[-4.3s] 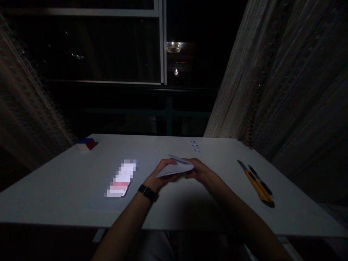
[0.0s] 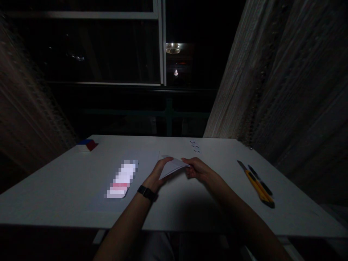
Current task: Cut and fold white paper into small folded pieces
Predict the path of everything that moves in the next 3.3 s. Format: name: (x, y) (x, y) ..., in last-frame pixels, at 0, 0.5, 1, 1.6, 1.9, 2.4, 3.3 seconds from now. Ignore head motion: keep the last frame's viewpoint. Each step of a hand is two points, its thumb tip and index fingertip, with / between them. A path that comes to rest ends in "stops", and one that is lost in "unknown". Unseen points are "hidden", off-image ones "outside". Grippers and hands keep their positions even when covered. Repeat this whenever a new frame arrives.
left hand: (173, 158)/(174, 161) (175, 159)/(172, 162) (174, 159)/(172, 162) (174, 158)/(174, 161) (174, 158)/(173, 161) (179, 163)/(179, 166) (181, 164)/(172, 169)
right hand: (182, 160)/(183, 165) (181, 159)/(184, 169) (179, 165)/(182, 173) (179, 170)/(185, 175) (179, 172)/(186, 175) (181, 167)/(187, 169) (182, 161)/(188, 165)

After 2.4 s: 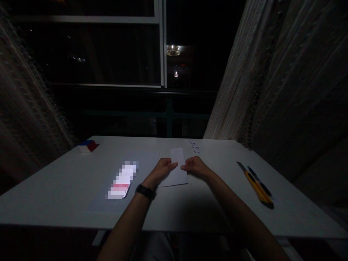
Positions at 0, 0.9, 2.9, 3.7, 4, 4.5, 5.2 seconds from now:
folded white paper sheet: (177, 171) (179, 172) (181, 175) (177, 173) (176, 171) (172, 169) (172, 164)
left hand: (179, 163)/(179, 167) (181, 165)/(172, 170) (182, 171)/(182, 169) (179, 165)/(178, 163) (178, 162)/(176, 166) (174, 158)/(173, 161) (172, 156)/(171, 159)
right hand: (181, 168)/(187, 170) (182, 162)/(187, 166) (187, 153)/(188, 165) (180, 159)/(186, 169) (180, 161)/(185, 169) (179, 162)/(184, 171) (184, 156)/(187, 169)

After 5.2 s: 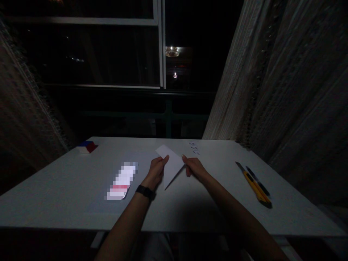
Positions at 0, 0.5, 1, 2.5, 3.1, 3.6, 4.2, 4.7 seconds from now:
folded white paper sheet: (171, 165) (175, 168) (180, 175) (180, 186) (183, 167) (184, 167) (184, 183) (175, 175)
left hand: (171, 157)/(170, 160) (182, 172)/(180, 164) (183, 185)/(183, 177) (182, 195)/(183, 188) (184, 170)/(182, 172) (186, 171)/(184, 174) (179, 160)/(178, 165) (166, 155)/(166, 159)
right hand: (183, 157)/(186, 169) (182, 168)/(182, 159) (186, 169)/(183, 155) (199, 169)/(193, 156) (187, 162)/(189, 162) (189, 158)/(190, 159) (181, 165)/(185, 169) (184, 166)/(187, 170)

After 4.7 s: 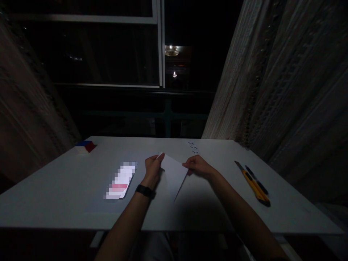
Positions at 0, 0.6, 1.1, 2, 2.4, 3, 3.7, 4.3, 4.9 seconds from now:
folded white paper sheet: (174, 175) (182, 172) (186, 187) (196, 174) (188, 184) (187, 184) (186, 176) (188, 176) (187, 179)
left hand: (165, 154)/(165, 158) (168, 154)/(169, 156) (183, 176)/(179, 181) (175, 161)/(176, 165) (181, 173)/(180, 173) (181, 174)/(180, 175) (179, 166)/(177, 167) (180, 168)/(177, 171) (179, 170)/(176, 174)
right hand: (183, 165)/(186, 169) (185, 166)/(186, 166) (184, 176)/(183, 174) (197, 162)/(196, 160) (187, 174)/(186, 173) (193, 174)/(191, 174) (191, 166)/(187, 161) (191, 164)/(192, 165) (199, 160)/(195, 161)

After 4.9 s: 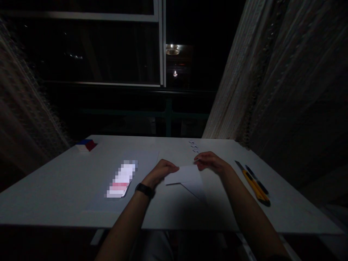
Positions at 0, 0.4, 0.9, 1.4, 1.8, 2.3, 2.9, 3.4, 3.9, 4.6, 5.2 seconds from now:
folded white paper sheet: (188, 178) (192, 175) (195, 176) (183, 189) (194, 181) (197, 180) (186, 177) (179, 177) (181, 179) (194, 188) (195, 191)
yellow utility knife: (254, 185) (254, 185) (254, 185) (254, 185) (254, 185) (254, 185) (246, 172) (248, 178) (208, 176) (205, 178) (206, 179)
left hand: (179, 169)/(177, 173) (180, 170)/(179, 172) (175, 167)/(176, 168) (185, 176)/(178, 181) (183, 176)/(181, 178) (185, 168)/(183, 173) (182, 173)/(183, 167) (177, 186)/(175, 174) (182, 189)/(178, 178) (180, 178)/(189, 172) (182, 181)/(185, 179)
right hand: (199, 160)/(195, 161) (193, 162)/(196, 165) (200, 164)/(203, 167) (186, 174)/(188, 176) (193, 166)/(196, 168) (198, 165)/(202, 168) (244, 167)/(247, 171) (249, 180)/(253, 179) (213, 182)/(211, 178) (210, 182)/(206, 177) (211, 183)/(206, 177)

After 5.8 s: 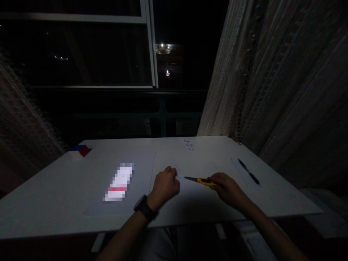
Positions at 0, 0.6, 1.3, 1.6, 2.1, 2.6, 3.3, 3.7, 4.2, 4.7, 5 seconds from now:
yellow utility knife: (206, 182) (211, 185) (211, 189) (210, 189) (212, 192) (212, 195) (205, 196) (204, 196) (202, 197) (199, 198) (197, 198)
left hand: (174, 180)/(176, 176) (180, 182)/(181, 171) (191, 183)/(194, 173) (190, 183)/(193, 172) unknown
right hand: (213, 185)/(208, 180) (216, 187)/(211, 183) (213, 192)/(207, 183) (212, 191)/(208, 186) (213, 194)/(209, 188) (214, 199)/(209, 193) (211, 200)/(204, 194) (210, 200)/(204, 194) (207, 200)/(202, 195) (202, 199)/(200, 198) (200, 200)/(198, 198)

